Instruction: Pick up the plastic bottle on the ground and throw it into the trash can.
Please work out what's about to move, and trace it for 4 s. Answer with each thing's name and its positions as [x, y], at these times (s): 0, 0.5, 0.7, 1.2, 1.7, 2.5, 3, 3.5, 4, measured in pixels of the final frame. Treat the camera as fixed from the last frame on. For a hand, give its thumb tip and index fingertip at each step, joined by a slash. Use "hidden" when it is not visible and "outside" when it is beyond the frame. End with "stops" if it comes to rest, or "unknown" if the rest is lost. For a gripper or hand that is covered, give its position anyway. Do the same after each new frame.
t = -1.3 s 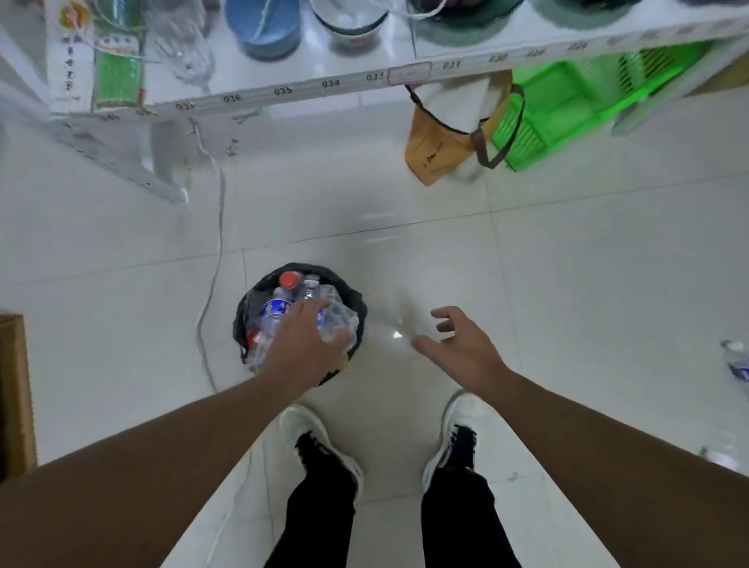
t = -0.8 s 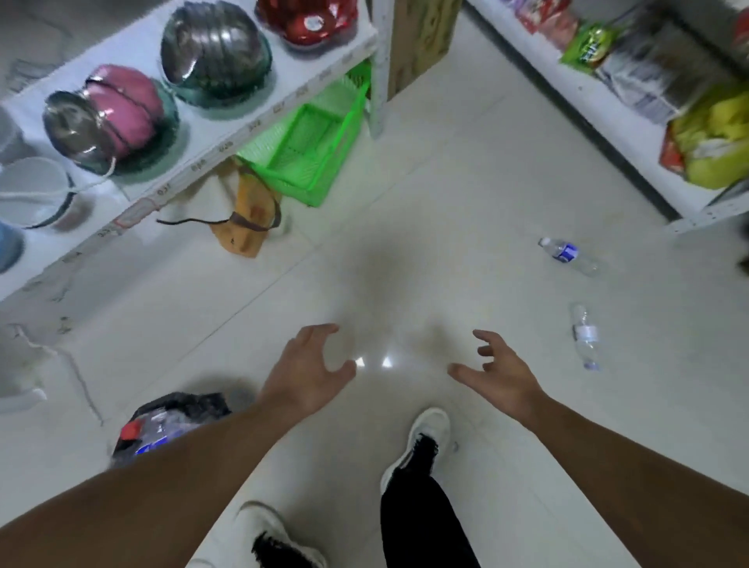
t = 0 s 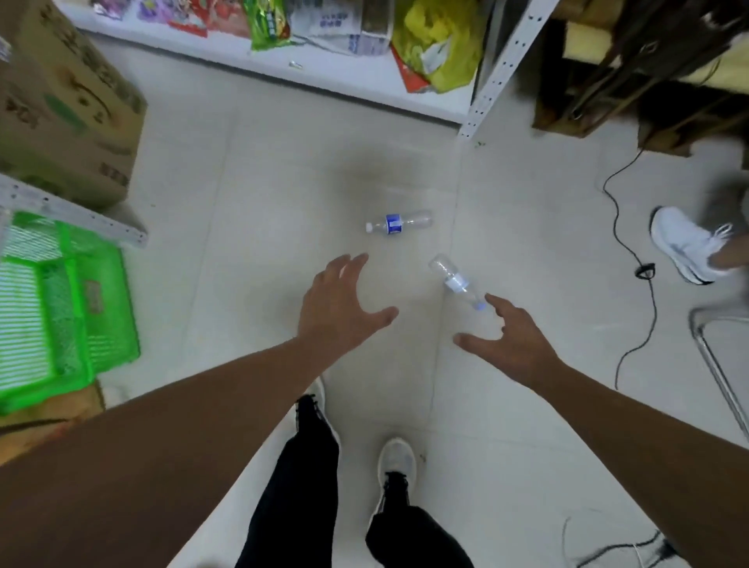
clear plastic bottle with blue label: [400, 223] [400, 223] [400, 223] [403, 225] [382, 212] [263, 302] outside outside outside
clear plastic bottle with white label: [458, 282] [458, 282] [458, 282] [454, 279] [476, 265] [377, 259] [216, 507] outside outside
left hand: [397, 306]/[362, 251] [421, 237]/[408, 184] [431, 227]/[420, 180] [410, 238]/[411, 204] [399, 220]/[389, 197] [283, 310]/[237, 303] outside outside outside
right hand: [454, 336]/[486, 294] [470, 280]/[505, 259] [481, 265]/[513, 252] [446, 283]/[465, 271] [469, 255]/[488, 260] [345, 272]/[378, 258] outside/[196, 533] outside outside

